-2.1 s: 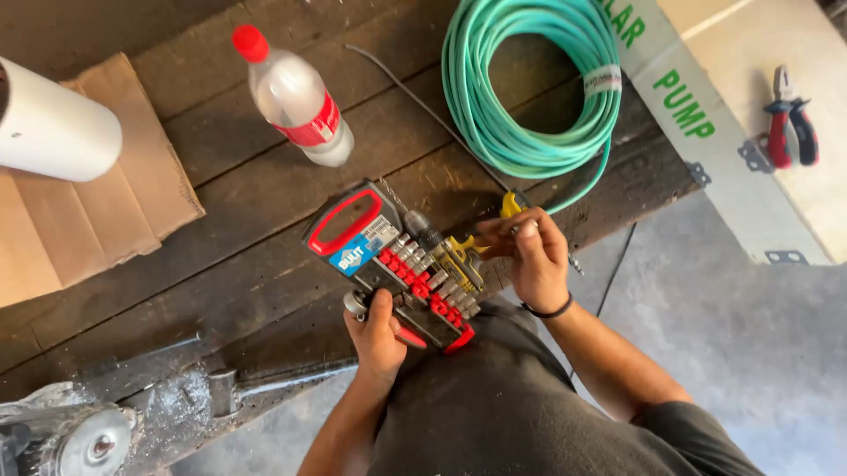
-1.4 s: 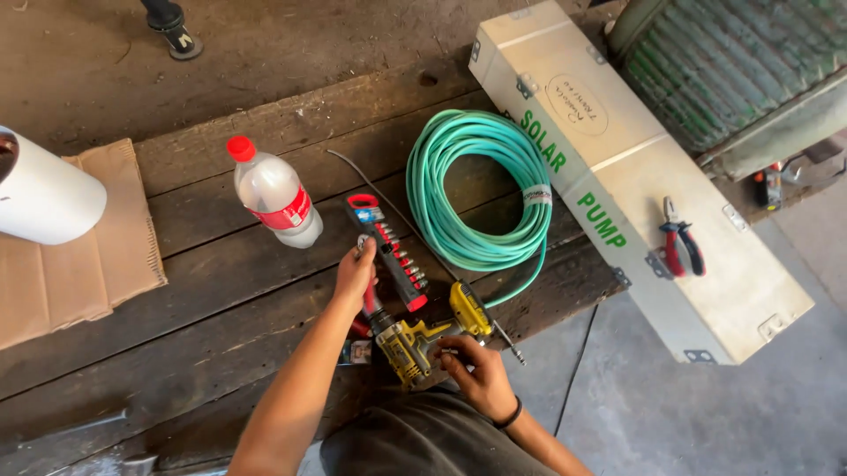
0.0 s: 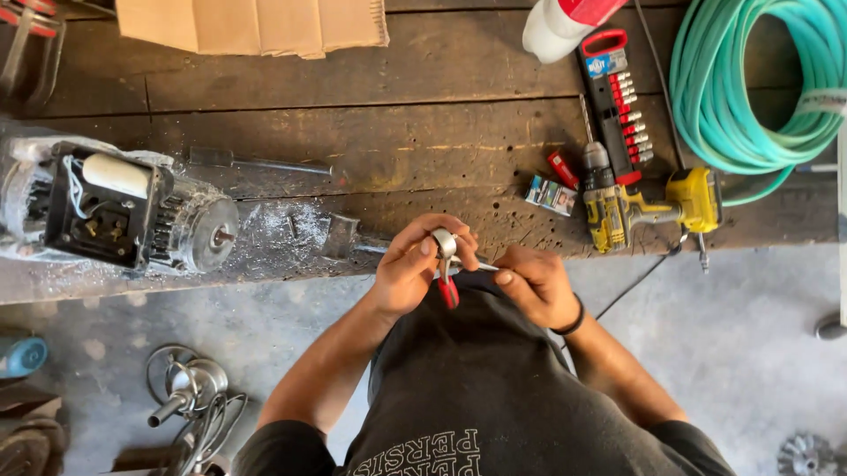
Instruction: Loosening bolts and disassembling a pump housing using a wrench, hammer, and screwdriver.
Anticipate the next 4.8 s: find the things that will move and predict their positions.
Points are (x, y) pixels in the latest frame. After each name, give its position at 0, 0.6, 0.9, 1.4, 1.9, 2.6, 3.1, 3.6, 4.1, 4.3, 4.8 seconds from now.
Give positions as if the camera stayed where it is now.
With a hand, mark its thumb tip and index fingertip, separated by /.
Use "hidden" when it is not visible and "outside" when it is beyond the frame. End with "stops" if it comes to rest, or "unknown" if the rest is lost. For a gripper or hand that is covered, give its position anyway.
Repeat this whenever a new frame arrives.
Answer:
ratchet wrench with red handle: (446, 267) (459, 276) (476, 275) (482, 251) (502, 243) (484, 260) (488, 272) (500, 345) (313, 433) (238, 442) (152, 423)
steel socket extension bar: (486, 267) (517, 253) (535, 258) (533, 245) (555, 246) (540, 253) (546, 273) (553, 314) (372, 365) (285, 408) (224, 386)
left hand: (430, 243)/(463, 226) (445, 250)/(474, 222) (470, 251)/(501, 239) (506, 236)/(505, 236) (530, 240)/(526, 243) (515, 253)/(514, 251) (530, 280)/(530, 276) (541, 334)/(539, 325) (358, 414)/(348, 392) (250, 414)/(243, 408) (201, 403)/(189, 383)
right hand: (502, 272)/(498, 285) (558, 240)/(559, 275) (574, 256)/(566, 270) (583, 243)/(569, 220) (578, 280)/(587, 250) (576, 259)/(566, 242) (578, 271)/(555, 255) (583, 297)/(564, 286) (380, 320)/(387, 331) (306, 387)/(328, 398) (250, 357)/(283, 368)

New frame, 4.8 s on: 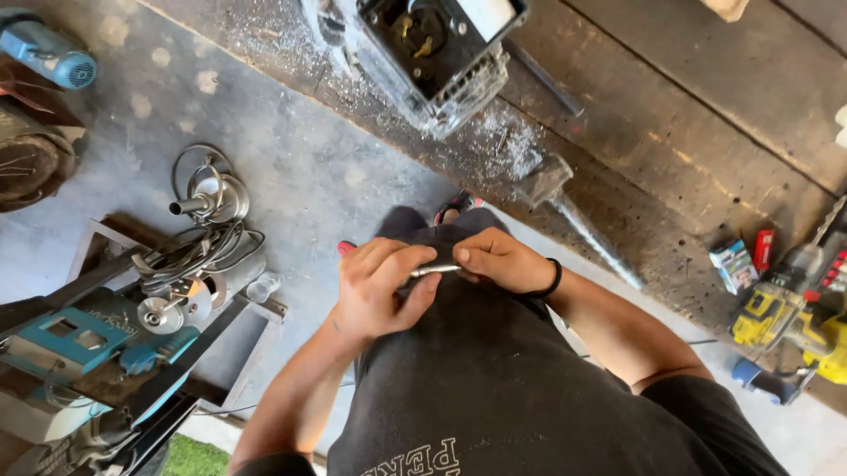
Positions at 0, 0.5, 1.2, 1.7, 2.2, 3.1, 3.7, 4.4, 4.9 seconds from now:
ratchet wrench with red handle: (381, 268) (451, 187) (454, 227) (454, 229) (480, 202) (497, 207) (517, 216) (474, 224) (465, 224)
steel socket extension bar: (437, 268) (484, 136) (452, 171) (459, 169) (455, 167) (486, 180) (477, 177) (464, 163) (466, 172)
left hand: (438, 279)/(434, 253) (437, 177)/(469, 147) (461, 93)/(472, 95) (470, 91)/(479, 94) (467, 111)/(472, 104) (475, 157)/(478, 155) (452, 156)/(456, 152) (427, 141)/(433, 138) (443, 160)/(450, 149)
right hand: (456, 252)/(473, 279) (445, 218)/(486, 165) (483, 192)/(459, 199) (500, 186)/(472, 188) (453, 186)/(464, 188) (476, 200)/(504, 204) (504, 225)/(510, 203) (491, 189)/(484, 184) (490, 181)/(479, 192)

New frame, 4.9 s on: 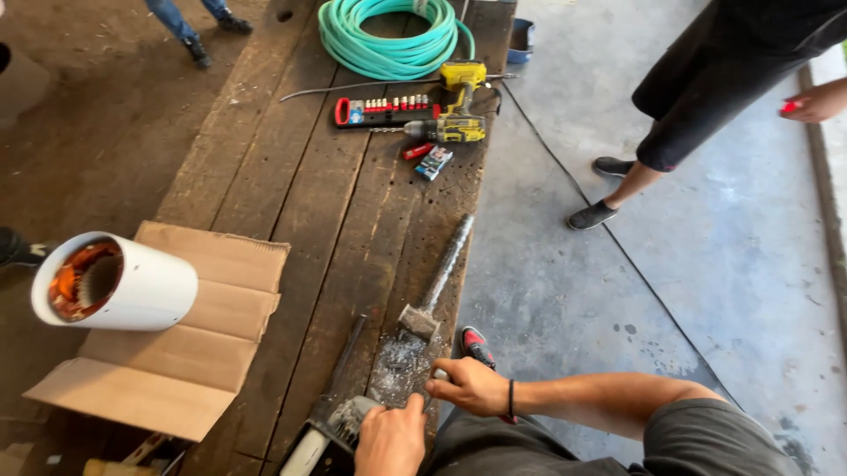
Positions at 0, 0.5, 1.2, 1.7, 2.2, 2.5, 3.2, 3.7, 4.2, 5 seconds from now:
ratchet wrench with red handle: (466, 390) (448, 372) (442, 364) (467, 393) (458, 398) (452, 393) (445, 385) (467, 390) (465, 390) (454, 371)
steel socket extension bar: (427, 399) (429, 399) (426, 393) (429, 387) (431, 380) (433, 379) (436, 377) (438, 375) (425, 387) (418, 376)
left hand: (425, 418)/(415, 414) (426, 415)/(416, 419) (424, 412)/(412, 417) (423, 398)/(418, 390) (429, 383)/(434, 388) (425, 381)/(435, 388) (430, 378)/(434, 385) (435, 379)/(435, 381) (404, 406)/(412, 406) (408, 395)/(408, 389)
right hand: (426, 385)/(438, 385) (427, 385)/(434, 385) (424, 378)/(431, 380) (431, 370)/(440, 383) (420, 374)/(437, 384) (421, 379)/(432, 378) (424, 374)/(433, 368) (424, 370)/(445, 378) (438, 361)/(431, 369) (441, 361)/(432, 357)

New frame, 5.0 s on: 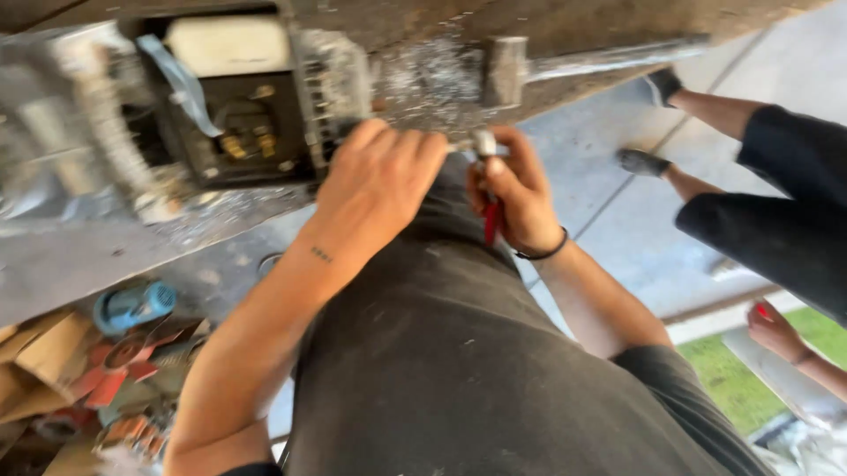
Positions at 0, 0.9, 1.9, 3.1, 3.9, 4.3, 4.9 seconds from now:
ratchet wrench with red handle: (490, 185) outside hidden hidden hidden hidden hidden
small sledgehammer with metal handle: (556, 65) (564, 67) (338, 253) (329, 233) (348, 247) (340, 235) (401, 255)
left hand: (433, 156)/(436, 147) (327, 215)/(285, 186) outside outside outside outside outside/(9, 151)
right hand: (495, 164)/(484, 140) (531, 95)/(544, 52) (302, 279)/(322, 258) (284, 260)/(317, 262) (309, 268)/(332, 283) (300, 250)/(316, 263) (389, 260)/(382, 269)

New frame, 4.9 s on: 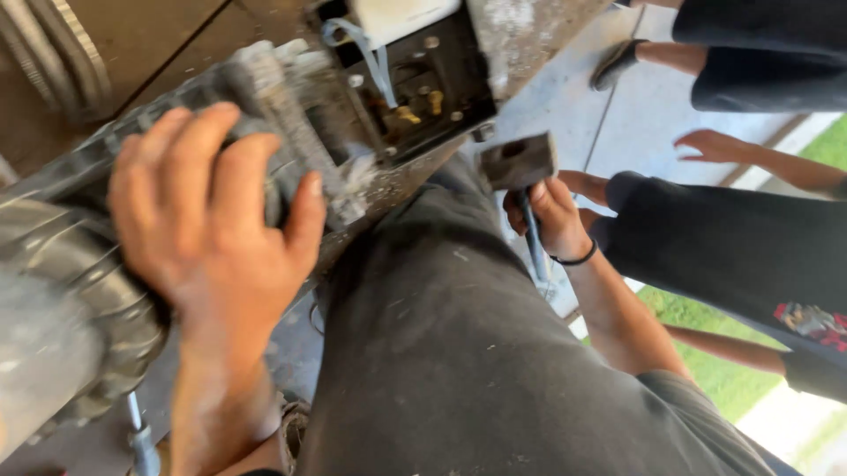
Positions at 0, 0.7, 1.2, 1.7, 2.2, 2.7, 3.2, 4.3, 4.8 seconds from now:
small sledgehammer with metal handle: (524, 192) (540, 142) (550, 150) (606, 122) (543, 144) (517, 182) (580, 134) (576, 150) (557, 149)
left hand: (315, 179)/(270, 148) (312, 150)/(280, 156) (294, 140)/(271, 155) (290, 138)/(269, 156) (284, 126)/(262, 147) (284, 127)/(269, 142) (284, 127)/(266, 142) (274, 127)/(249, 140) (278, 121)/(258, 140)
right hand: (537, 186)/(519, 207) (542, 135)/(529, 174) (575, 133)/(535, 179) (644, 114)/(578, 138) (572, 126)/(526, 193) (540, 173)/(513, 221) (616, 121)/(567, 161) (612, 141)/(555, 173) (579, 136)/(548, 168)

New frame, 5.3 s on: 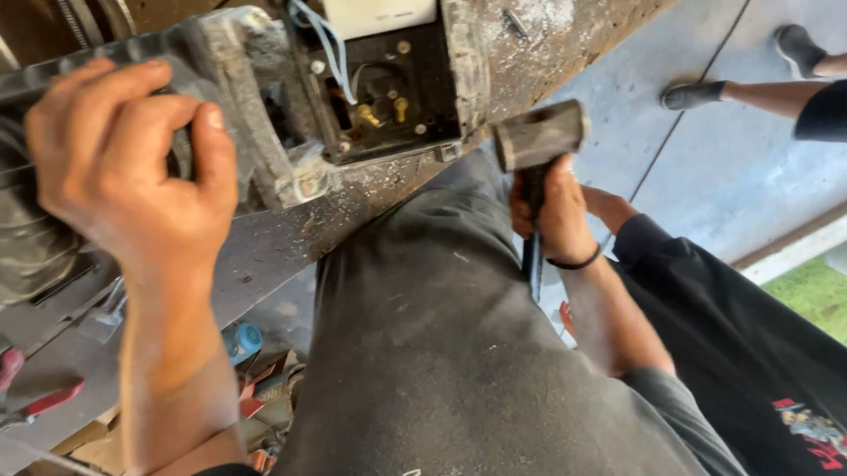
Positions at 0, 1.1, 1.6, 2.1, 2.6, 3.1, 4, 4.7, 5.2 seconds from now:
small sledgehammer with metal handle: (536, 169) (423, 247) (414, 213) (417, 220) (426, 243) (413, 198) (426, 226) (414, 207) (432, 206)
left hand: (204, 105)/(202, 110) (183, 165)/(182, 163) (180, 163)/(181, 166) (190, 159)/(187, 164) (187, 159)/(189, 166) (191, 160)/(187, 168) (185, 162)/(188, 173) stops
right hand: (575, 149)/(528, 197) (414, 263)/(427, 218) (410, 228)/(414, 187) (411, 233)/(416, 196) (414, 249)/(421, 219) (406, 204)/(403, 178) (417, 253)/(429, 200) (413, 209)/(408, 184) (425, 224)/(436, 212)

